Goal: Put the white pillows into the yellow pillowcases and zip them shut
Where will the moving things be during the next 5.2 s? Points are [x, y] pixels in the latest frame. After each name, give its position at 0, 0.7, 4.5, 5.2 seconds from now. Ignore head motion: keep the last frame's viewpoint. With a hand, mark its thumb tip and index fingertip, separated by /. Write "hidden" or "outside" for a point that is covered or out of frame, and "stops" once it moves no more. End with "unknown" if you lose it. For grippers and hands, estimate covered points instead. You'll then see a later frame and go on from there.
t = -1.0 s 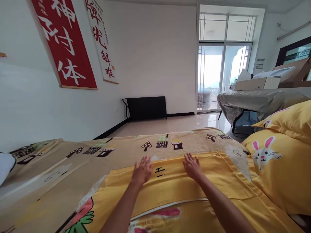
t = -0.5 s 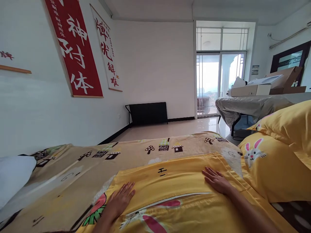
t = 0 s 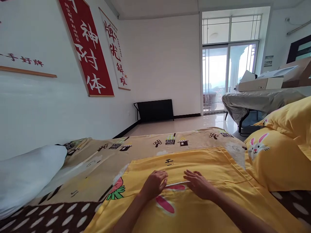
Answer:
white pillow: [28, 176] [28, 176] [174, 162] [185, 162]
left hand: [166, 180]/[169, 178] [172, 189]/[176, 180] [149, 177]/[149, 173] unknown
right hand: [188, 183]/[183, 178] [183, 194]/[178, 183] unknown

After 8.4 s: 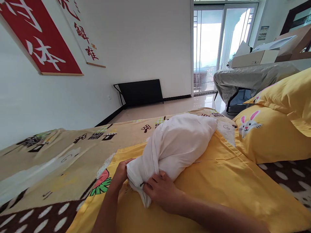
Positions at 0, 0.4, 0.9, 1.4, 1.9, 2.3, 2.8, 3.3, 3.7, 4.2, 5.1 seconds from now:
white pillow: [174, 148] [181, 141] [183, 140] [183, 143] [182, 144] [186, 141] [186, 139] [183, 140] [171, 146] [178, 146] [184, 148]
left hand: [137, 164]/[142, 161] [142, 165]/[147, 153] [167, 167]/[167, 166] [158, 164]/[154, 165] [152, 159]/[153, 163] [163, 167]/[166, 162] [174, 172]/[169, 157] [165, 163]/[166, 164] [146, 155]/[143, 165] [174, 182]/[182, 173] [178, 193]/[185, 198]
right hand: [155, 194]/[149, 189] [176, 156]/[171, 154] [173, 158]/[164, 155] [165, 161]/[158, 159] [164, 166]/[166, 168] [167, 160]/[169, 155] [171, 152]/[173, 156] [169, 166]/[162, 155] [188, 156]/[172, 138] [187, 146]/[182, 129] [192, 137]/[189, 139]

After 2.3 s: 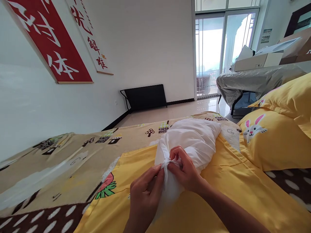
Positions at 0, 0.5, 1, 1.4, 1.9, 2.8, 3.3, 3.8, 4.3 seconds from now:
white pillow: [187, 146] [187, 144] [184, 145] [173, 151] [180, 151] [185, 153] [209, 126] [215, 162] [219, 165]
left hand: [164, 171]/[167, 167] [176, 177]/[171, 162] [167, 168]/[168, 169] [149, 159]/[146, 169] [175, 188]/[183, 178] [179, 199]/[186, 204] [164, 175]/[168, 156] [152, 163]/[155, 164] [154, 163]/[152, 165]
right hand: [169, 165]/[170, 160] [173, 157]/[175, 161] [171, 171]/[164, 160] [191, 161]/[174, 143] [190, 151]/[184, 133] [194, 142]/[191, 144] [184, 125]/[178, 128] [191, 163]/[180, 154] [166, 173]/[167, 160]

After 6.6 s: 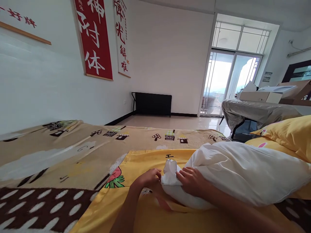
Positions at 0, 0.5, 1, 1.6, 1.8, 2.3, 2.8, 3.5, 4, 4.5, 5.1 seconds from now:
white pillow: [238, 173] [237, 174] [236, 176] [232, 179] [233, 179] [231, 178] [231, 175] [231, 172] stops
yellow rabbit-print pillowcase: hidden hidden [180, 212] [177, 222] [177, 222] [179, 223] [184, 217] [190, 215] [186, 214] [185, 216] [185, 219]
right hand: [181, 178]/[180, 181] [182, 182]/[180, 185] [180, 189]/[179, 192] [177, 202]/[178, 207] [177, 203]/[178, 208] [176, 205]/[178, 210] [174, 192]/[174, 195] [167, 182]/[167, 176] [169, 171]/[165, 169] [169, 170]/[165, 168] [170, 169]/[166, 166]

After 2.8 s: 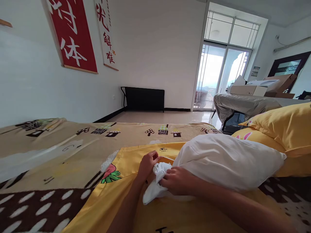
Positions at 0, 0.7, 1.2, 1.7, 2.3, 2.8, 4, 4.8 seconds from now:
white pillow: [219, 163] [219, 160] [220, 159] [219, 160] [220, 159] [221, 160] [217, 170] [214, 166]
yellow rabbit-print pillowcase: [175, 204] [178, 203] [176, 203] [175, 204] [177, 205] [180, 204] [168, 207] [166, 207]
left hand: [161, 156]/[157, 160] [164, 156]/[164, 159] [154, 165]/[152, 163] [150, 156]/[149, 160] [147, 165]/[150, 163] [154, 152]/[154, 154] [154, 156]/[154, 158] [157, 150]/[158, 151]
right hand: [167, 183]/[167, 185] [160, 174]/[160, 169] [162, 164]/[158, 163] [162, 163]/[158, 161] [162, 162]/[158, 160] [161, 162]/[158, 161] [175, 174]/[171, 164] [163, 173]/[162, 167]

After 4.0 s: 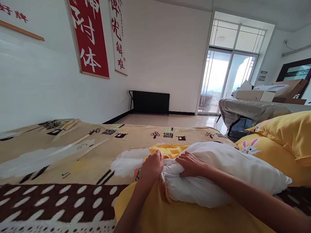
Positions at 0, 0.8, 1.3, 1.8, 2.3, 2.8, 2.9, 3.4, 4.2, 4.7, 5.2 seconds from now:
white pillow: [224, 175] [220, 171] [216, 177] [217, 181] [225, 178] [227, 178] [228, 179] [219, 178] [226, 171] [230, 169] [228, 171]
yellow rabbit-print pillowcase: [175, 207] [173, 206] [165, 203] [149, 195] [147, 195] [142, 189] [142, 190] [166, 200] [176, 191] [178, 187] [178, 187]
left hand: [162, 157]/[162, 159] [165, 151]/[166, 153] [164, 163]/[164, 167] [161, 164]/[162, 162] [161, 160]/[162, 158] [166, 165]/[171, 160] [168, 163]/[172, 160] [170, 160]/[170, 152] [172, 170]/[175, 171] [187, 179]/[189, 179] [166, 155]/[166, 152]
right hand: [181, 177]/[177, 166] [170, 174]/[169, 169] [178, 149]/[174, 141] [176, 164]/[177, 158] [180, 189]/[170, 167] [180, 201]/[167, 194] [180, 195]/[169, 190] [190, 145]/[187, 145] [181, 169]/[179, 156] [179, 161]/[177, 159] [181, 179]/[179, 175]

